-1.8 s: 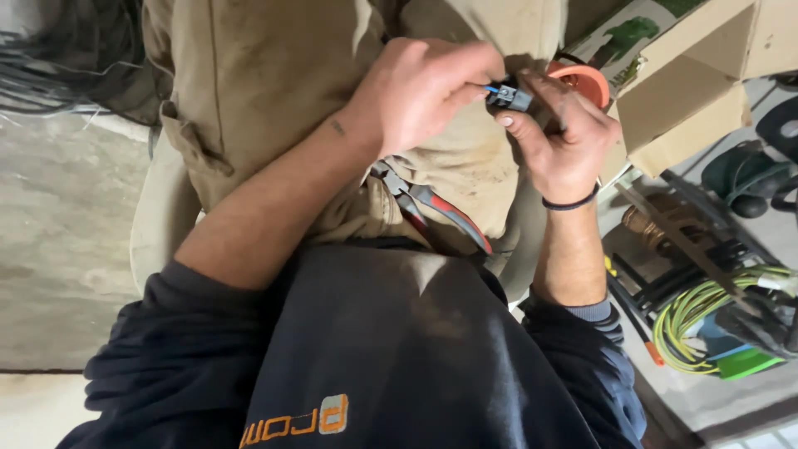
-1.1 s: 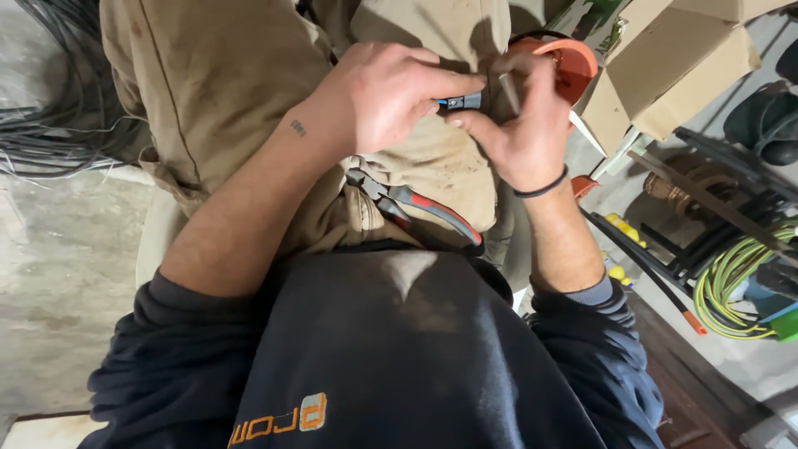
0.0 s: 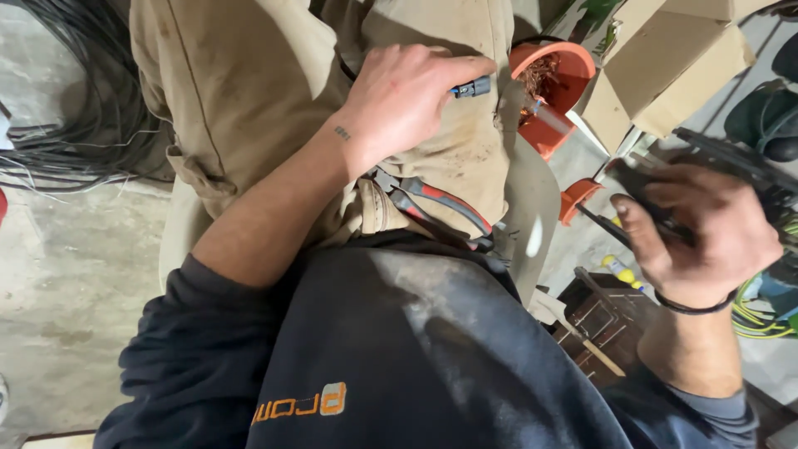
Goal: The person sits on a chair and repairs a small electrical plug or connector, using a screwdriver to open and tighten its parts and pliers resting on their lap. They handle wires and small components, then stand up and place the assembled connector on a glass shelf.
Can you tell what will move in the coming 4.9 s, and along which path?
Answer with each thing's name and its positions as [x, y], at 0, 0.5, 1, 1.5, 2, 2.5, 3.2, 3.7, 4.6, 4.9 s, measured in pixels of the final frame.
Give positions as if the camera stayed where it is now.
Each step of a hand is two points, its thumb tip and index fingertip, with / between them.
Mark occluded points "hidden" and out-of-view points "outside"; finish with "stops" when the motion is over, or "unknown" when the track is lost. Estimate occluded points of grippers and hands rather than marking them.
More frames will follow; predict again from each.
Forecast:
orange and black screwdriver: [620, 175] [570, 171] [567, 171] [542, 172] [527, 153] [542, 169] hidden hidden hidden hidden
left hand: [438, 89]/[489, 66] [443, 89]/[489, 66] [449, 86]/[485, 64] [444, 94]/[488, 61] [448, 102]/[497, 50] [455, 100]/[496, 63] [448, 91]/[489, 63] [470, 106]/[493, 72] [462, 88]/[465, 66] [472, 123]/[492, 71]
right hand: [623, 201]/[653, 189] [586, 200]/[588, 198] [591, 199]/[579, 200] [574, 218]/[550, 196] [540, 210]/[562, 138] [551, 228]/[585, 178] [535, 196]/[602, 136] [551, 241]/[577, 196] [554, 168]/[583, 106] [553, 176]/[566, 142]

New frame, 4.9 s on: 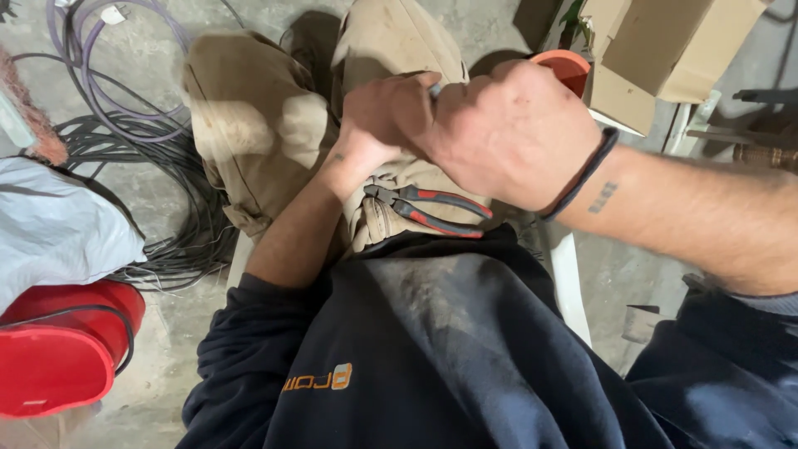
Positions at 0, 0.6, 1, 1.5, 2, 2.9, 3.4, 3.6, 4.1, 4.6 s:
black plug connector body: [434, 92] [426, 93] [433, 88] [435, 88] [437, 88] [451, 83] [458, 80] [456, 81] hidden hidden
orange and black screwdriver: hidden hidden hidden hidden [466, 89] [475, 67] [494, 78] [500, 77] [463, 90] [447, 94]
left hand: [437, 125]/[437, 81] [437, 110]/[431, 87] [426, 108]/[437, 75] [427, 110]/[436, 83] [436, 98]/[441, 75] [441, 85]/[449, 62] [440, 89]/[447, 70] [436, 88]/[451, 57] [438, 87]/[447, 67] [440, 94]/[447, 72]
right hand: [443, 117]/[433, 87] [455, 107]/[487, 93] [452, 127]/[435, 86] [464, 113]/[438, 84] [470, 111]/[514, 74] [484, 82]/[508, 64] [502, 93]/[524, 72] [498, 85]/[526, 66] [490, 106]/[500, 98] [474, 117]/[489, 115]

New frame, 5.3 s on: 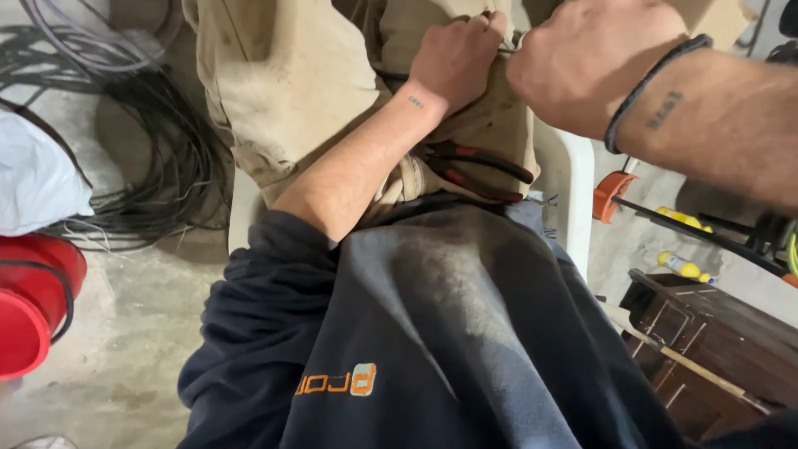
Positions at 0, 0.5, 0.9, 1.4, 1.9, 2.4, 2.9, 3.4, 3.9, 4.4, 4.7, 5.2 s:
orange and black screwdriver: [509, 51] [535, 49] outside outside outside outside outside outside outside outside outside outside
white plug housing: hidden hidden hidden hidden outside outside outside [343, 39] [366, 77] [358, 49] [349, 39] outside
left hand: [482, 43]/[498, 11] [479, 47]/[500, 9] outside outside [299, 93]/[286, 86] [338, 116]/[329, 114] [349, 76]/[336, 69] [371, 93]/[374, 98] [396, 115]/[383, 119] [379, 97]/[364, 91] [372, 92]/[350, 86] outside
right hand: [564, 84]/[572, 79] [552, 70]/[557, 67] outside outside outside outside outside outside outside outside outside outside

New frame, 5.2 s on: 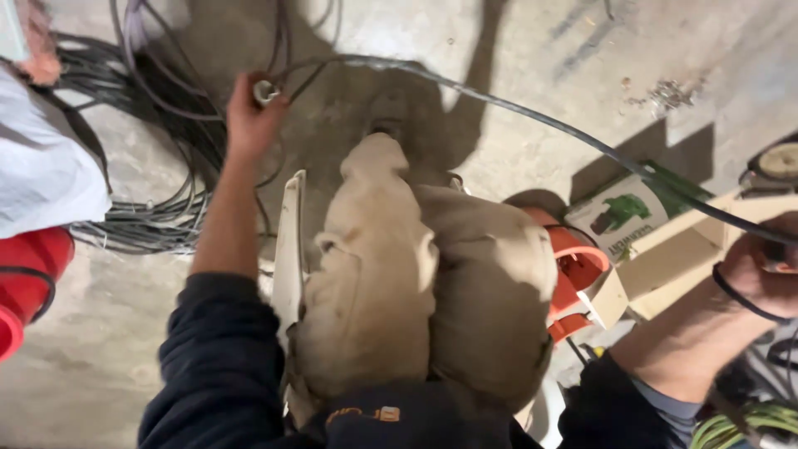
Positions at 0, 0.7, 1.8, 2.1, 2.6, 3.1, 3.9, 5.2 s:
black plug connector body: hidden [636, 216] [471, 122] [462, 139] [445, 150] [437, 145] [440, 144] [426, 183]
orange and black screwdriver: [778, 262] [642, 202] [486, 97] [471, 154] [455, 189] [458, 182] [451, 167] [471, 185]
white plug housing: [264, 92] [756, 405] [468, 119] [476, 117] [459, 91] [461, 72] [583, 38] [407, 354]
black power cable: [536, 115] [530, 215] [474, 43] [408, 46] [372, 29] [373, 25] [374, 57] [287, 129]
left hand: [286, 100]/[270, 80] [462, 193]/[513, 148] [398, 158]/[390, 102] [393, 182]/[404, 143] [424, 174]/[420, 141] [422, 169]/[427, 131] [423, 168]/[440, 109] [401, 177]/[447, 138]
right hand: outside [674, 233]/[634, 195] [473, 148]/[485, 99] [477, 167]/[479, 135] [464, 166]/[449, 152] [457, 158]/[446, 139] [448, 172]/[448, 129] [450, 179]/[443, 173]

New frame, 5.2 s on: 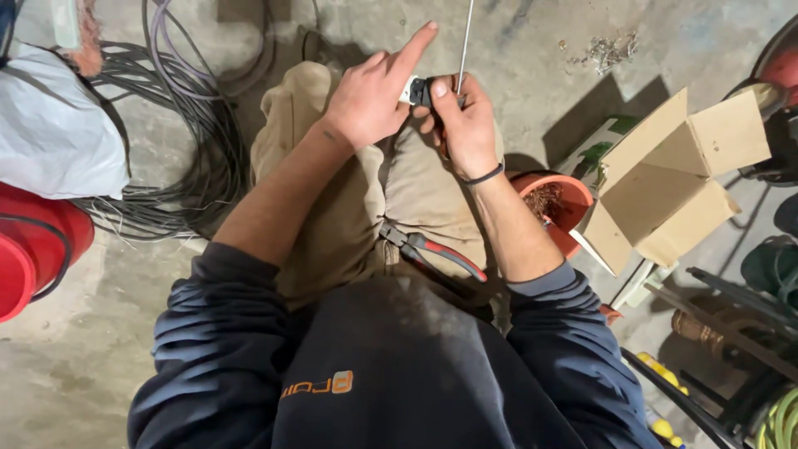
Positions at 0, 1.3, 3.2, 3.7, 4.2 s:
black plug connector body: [421, 91] [412, 107] [365, 28] [366, 26] [424, 73]
orange and black screwdriver: [459, 90] [429, 100] hidden outside [501, 91]
white plug housing: [408, 90] [395, 99] hidden [371, 45] [418, 104]
black power cable: [307, 44] [288, 44] outside outside [345, 93]
left hand: [401, 97]/[429, 26] [403, 112]/[407, 81] [366, 19]/[381, 37] [346, 14]/[374, 26] [408, 37]/[441, 50]
right hand: [440, 80]/[435, 89] [425, 107]/[410, 102] unknown

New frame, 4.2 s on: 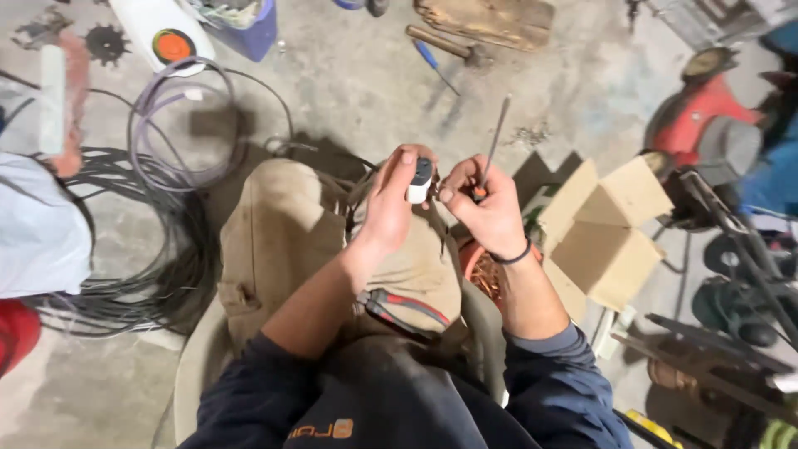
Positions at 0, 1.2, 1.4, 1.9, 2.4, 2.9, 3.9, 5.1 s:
black plug connector body: [421, 170] [418, 160] [415, 164] [413, 155] [417, 160] [416, 158] [423, 164] [422, 166]
orange and black screwdriver: [483, 181] [434, 172] [434, 161] [466, 184] [434, 192] [432, 186] [451, 179] [435, 193]
black power cable: [359, 187] [342, 145] [346, 144] [346, 141] [349, 142] [349, 139] [342, 142] [344, 143]
left hand: [408, 146]/[433, 152] [401, 148]/[424, 144] [395, 146]/[421, 138] [390, 142]/[423, 146] [396, 146]/[425, 152] [396, 143]/[425, 150] [406, 151]/[430, 157] [409, 151]/[427, 157]
right hand: [446, 191]/[455, 185] [430, 172]/[434, 150] [431, 167]/[433, 147] [442, 172]/[449, 162] [431, 184]/[437, 176] [433, 180]/[435, 170] [429, 184]/[441, 175] [434, 187]/[439, 174]

